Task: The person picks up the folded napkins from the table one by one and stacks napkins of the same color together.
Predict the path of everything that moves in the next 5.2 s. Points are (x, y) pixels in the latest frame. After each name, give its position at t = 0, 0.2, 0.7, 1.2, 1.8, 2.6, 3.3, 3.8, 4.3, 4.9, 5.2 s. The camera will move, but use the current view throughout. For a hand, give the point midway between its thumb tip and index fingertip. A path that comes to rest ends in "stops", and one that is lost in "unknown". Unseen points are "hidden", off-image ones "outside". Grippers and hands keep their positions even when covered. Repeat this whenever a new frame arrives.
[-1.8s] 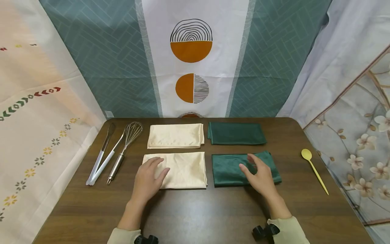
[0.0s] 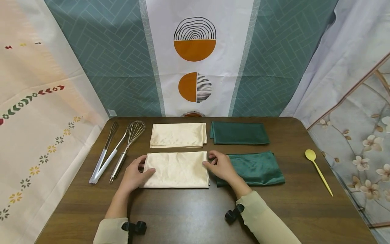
folded cream satin napkin: (176, 170) (176, 170) (176, 171) (178, 167) (178, 163) (178, 154) (178, 145) (179, 140) (179, 135) (177, 131) (177, 132)
left hand: (148, 162) (147, 164) (150, 166) (153, 168) (153, 166) (151, 156) (153, 146) (153, 140) (154, 135) (153, 130) (152, 132)
right hand: (204, 159) (200, 162) (202, 170) (201, 165) (201, 168) (205, 158) (203, 146) (203, 141) (201, 135) stops

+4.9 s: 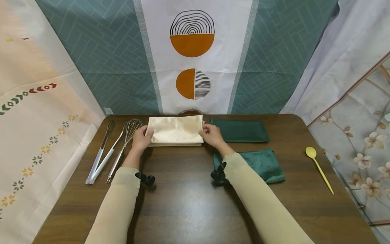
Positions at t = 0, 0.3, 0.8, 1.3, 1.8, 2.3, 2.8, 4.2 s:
left hand: (150, 129) (150, 130) (147, 130) (157, 132) (177, 142) (193, 152) (210, 159) (213, 164)
right hand: (198, 130) (198, 131) (202, 130) (217, 132) (231, 137) (247, 140) (263, 147) (264, 168)

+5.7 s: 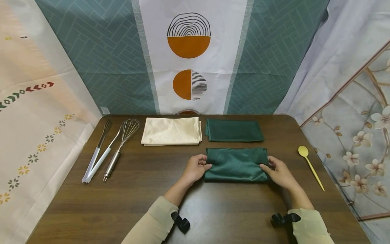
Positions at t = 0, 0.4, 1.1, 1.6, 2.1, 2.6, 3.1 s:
folded dark green satin napkin: (236, 165) (236, 159) (234, 148) (235, 140) (235, 131) stops
left hand: (209, 163) (208, 157) (207, 146) (208, 138) (209, 129) (209, 124) (209, 125)
right hand: (261, 166) (259, 160) (257, 147) (258, 138) (257, 129) (256, 124) (256, 128)

